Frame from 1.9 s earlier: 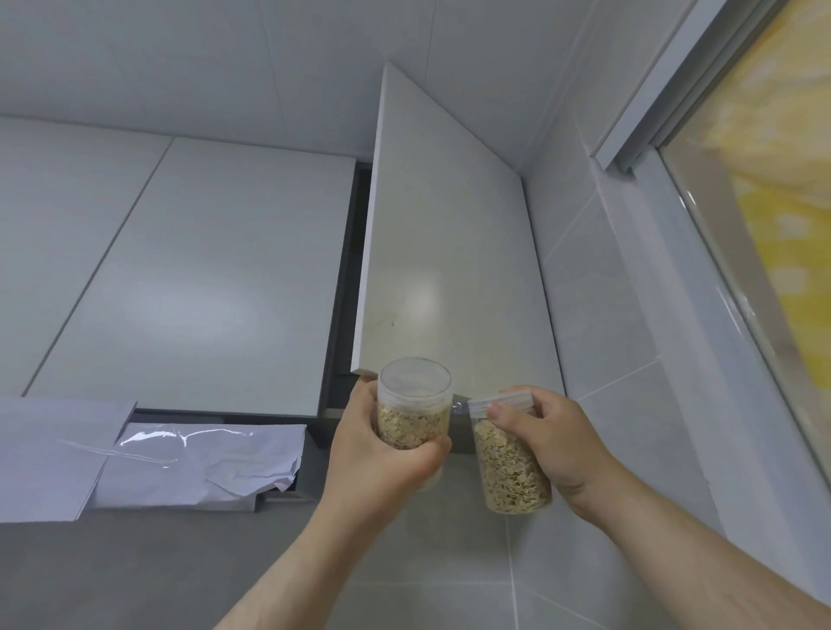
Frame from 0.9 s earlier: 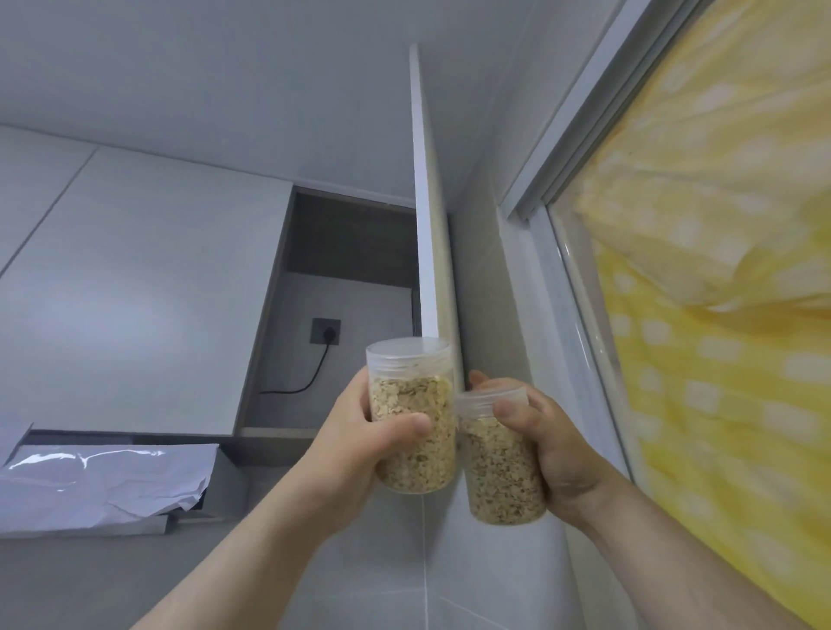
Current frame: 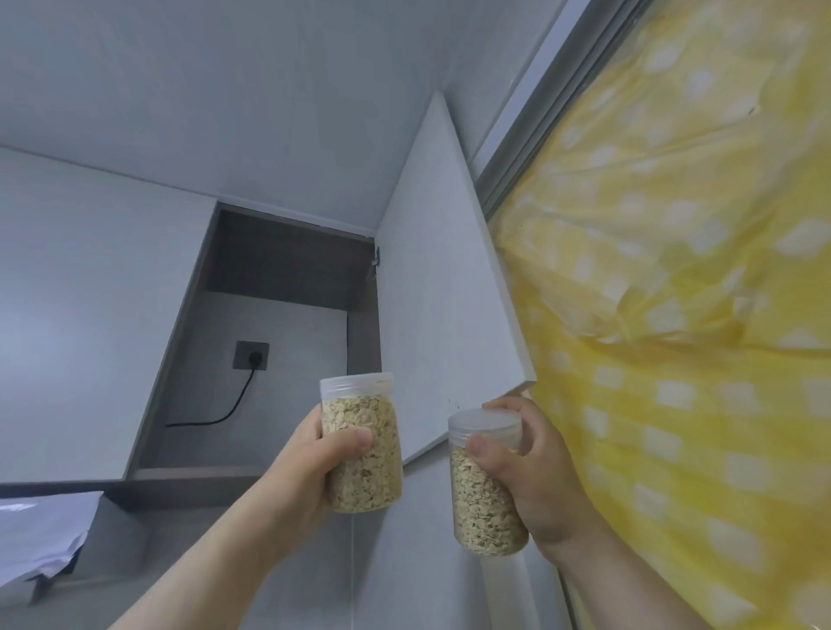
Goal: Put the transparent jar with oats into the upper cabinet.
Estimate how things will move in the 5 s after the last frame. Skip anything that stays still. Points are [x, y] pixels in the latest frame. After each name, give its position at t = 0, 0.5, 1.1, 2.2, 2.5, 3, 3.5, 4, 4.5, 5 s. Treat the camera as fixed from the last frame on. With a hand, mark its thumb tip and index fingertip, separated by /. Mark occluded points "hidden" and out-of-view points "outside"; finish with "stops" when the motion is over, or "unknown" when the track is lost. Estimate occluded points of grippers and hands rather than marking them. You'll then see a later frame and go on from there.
white cabinet door: [439, 286] [438, 300] [355, 367] stops
transparent jar of oats: [361, 443] [346, 461] [236, 466] [195, 426] [192, 428] [194, 431] [182, 432] stops
transparent jar of oats: [488, 482] [476, 499] [346, 496] [247, 429] [238, 435] [233, 435] [222, 435] stops
left hand: [372, 451]/[385, 407] [355, 467]/[364, 431] [242, 461]/[240, 455] [209, 422]/[190, 420] [204, 424]/[181, 404] [213, 425]/[199, 395] [197, 440]/[197, 390] [196, 443]/[196, 397] [196, 445]/[196, 393] [185, 436]/[179, 387]
right hand: [470, 453]/[477, 411] [450, 468]/[464, 433] [325, 460]/[338, 458] [245, 396]/[257, 391] [235, 405]/[244, 403] [227, 438]/[245, 394] [221, 447]/[236, 397] [221, 448]/[236, 397] [216, 451]/[240, 395] [228, 431]/[246, 410]

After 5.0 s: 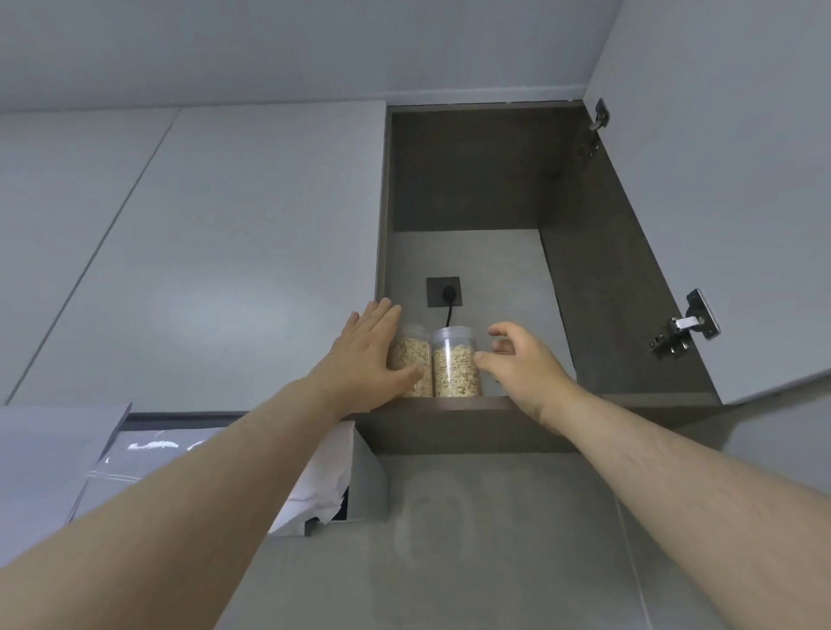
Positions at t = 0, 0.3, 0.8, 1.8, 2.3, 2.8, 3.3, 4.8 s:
left hand: [424, 358]/[403, 299] [420, 365]/[425, 324] outside unknown
right hand: [472, 350]/[484, 326] [493, 423]/[484, 397] outside unknown

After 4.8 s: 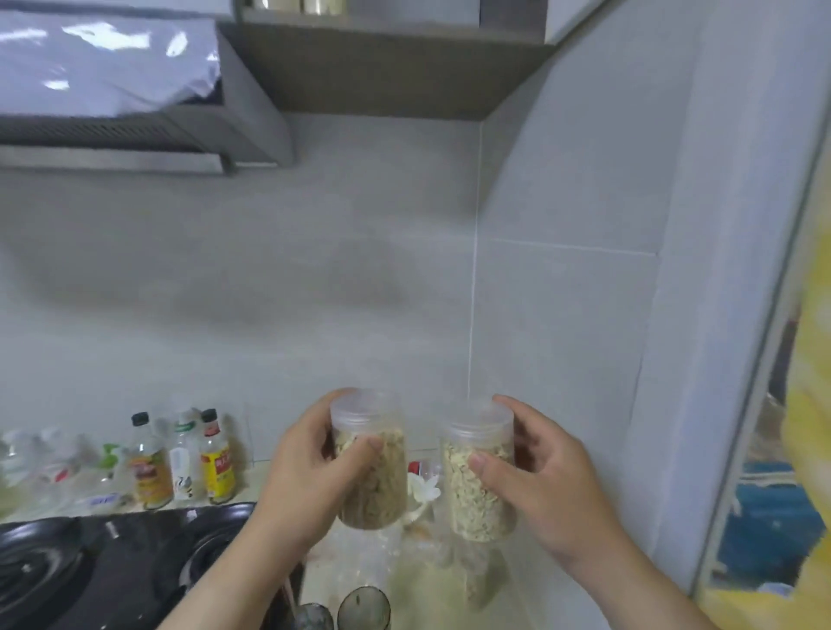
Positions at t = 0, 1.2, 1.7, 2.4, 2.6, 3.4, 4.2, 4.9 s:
transparent jar of oats: [370, 460] outside outside outside outside outside stops
transparent jar of oats: [479, 472] outside outside outside outside outside stops
left hand: [382, 444]/[389, 408] outside outside outside outside outside [365, 7]/outside [376, 377]/[385, 366]
right hand: [473, 469]/[477, 412] outside outside outside outside [430, 11]/outside [450, 46]/[437, 10] [461, 367]/[449, 357]

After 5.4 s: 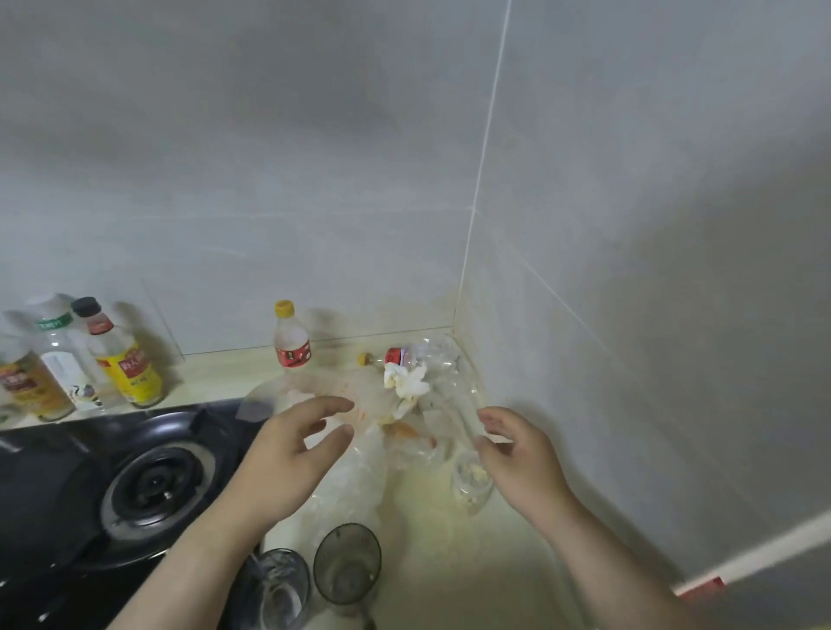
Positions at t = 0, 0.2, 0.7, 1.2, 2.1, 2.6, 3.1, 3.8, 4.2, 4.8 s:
left hand: [351, 426]/[359, 407] [345, 445]/[348, 426] [327, 468]/[331, 449] [330, 495]/[338, 459] unknown
right hand: [479, 441]/[474, 417] [477, 471]/[483, 440] [460, 496]/[467, 464] [455, 489]/[463, 433] unknown

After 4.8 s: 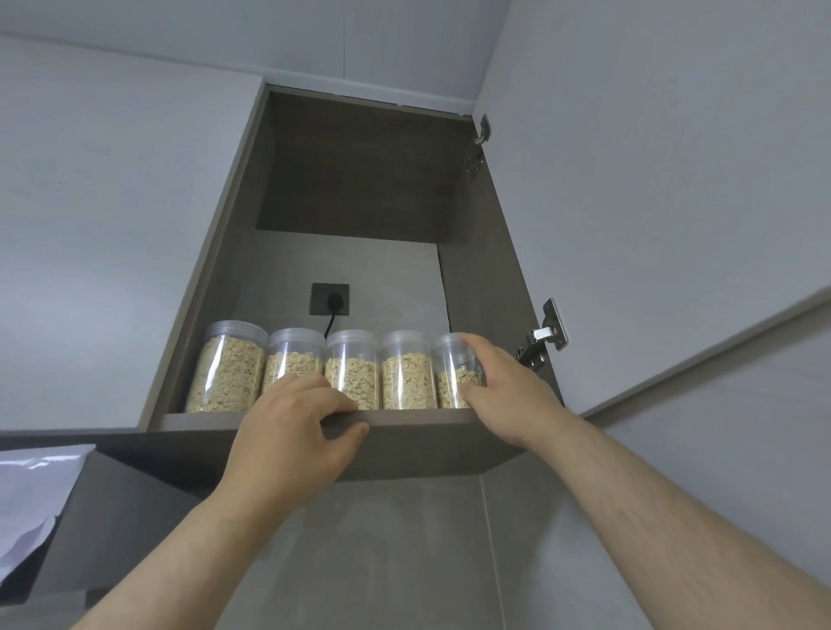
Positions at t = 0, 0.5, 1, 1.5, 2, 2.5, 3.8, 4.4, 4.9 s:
white cabinet door: [656, 175] [656, 175] [656, 175] [656, 175] [712, 56] outside [378, 148] [364, 210] [359, 220]
left hand: [362, 428]/[355, 417] [362, 429]/[356, 418] [346, 445]/[351, 417] [510, 545]/[507, 455] outside unknown
right hand: [469, 383]/[455, 331] [468, 376]/[467, 327] [481, 442]/[467, 423] [661, 448]/[656, 468] unknown

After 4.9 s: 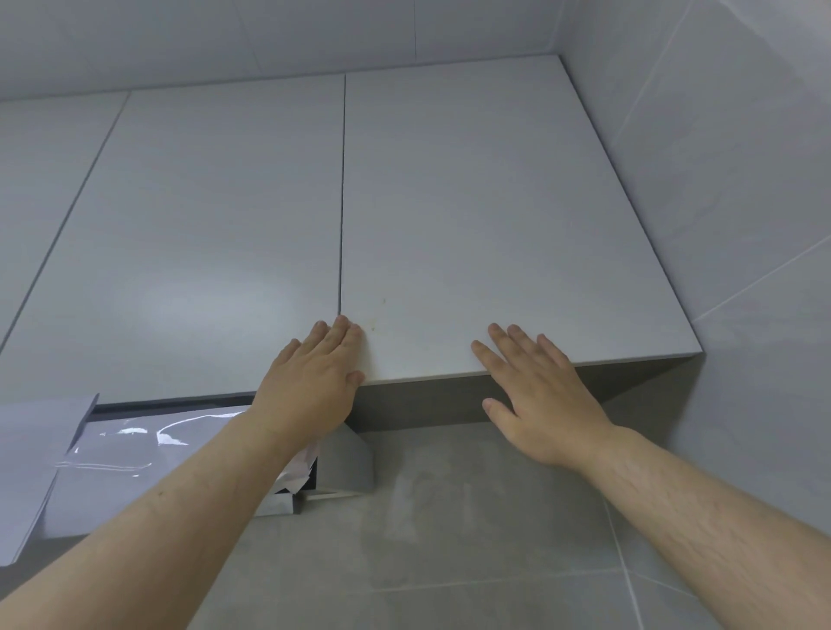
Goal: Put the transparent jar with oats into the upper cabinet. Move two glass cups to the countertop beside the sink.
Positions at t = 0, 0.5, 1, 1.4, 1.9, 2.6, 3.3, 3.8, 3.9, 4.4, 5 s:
white cabinet door: [491, 214] [495, 216] [580, 198] [580, 198] [580, 198] hidden hidden hidden hidden hidden hidden
left hand: [352, 367]/[356, 327] [354, 368]/[356, 345] [389, 438]/[393, 396] outside/[438, 594] unknown
right hand: [484, 391]/[474, 332] [482, 388]/[473, 333] [544, 463]/[523, 431] outside unknown

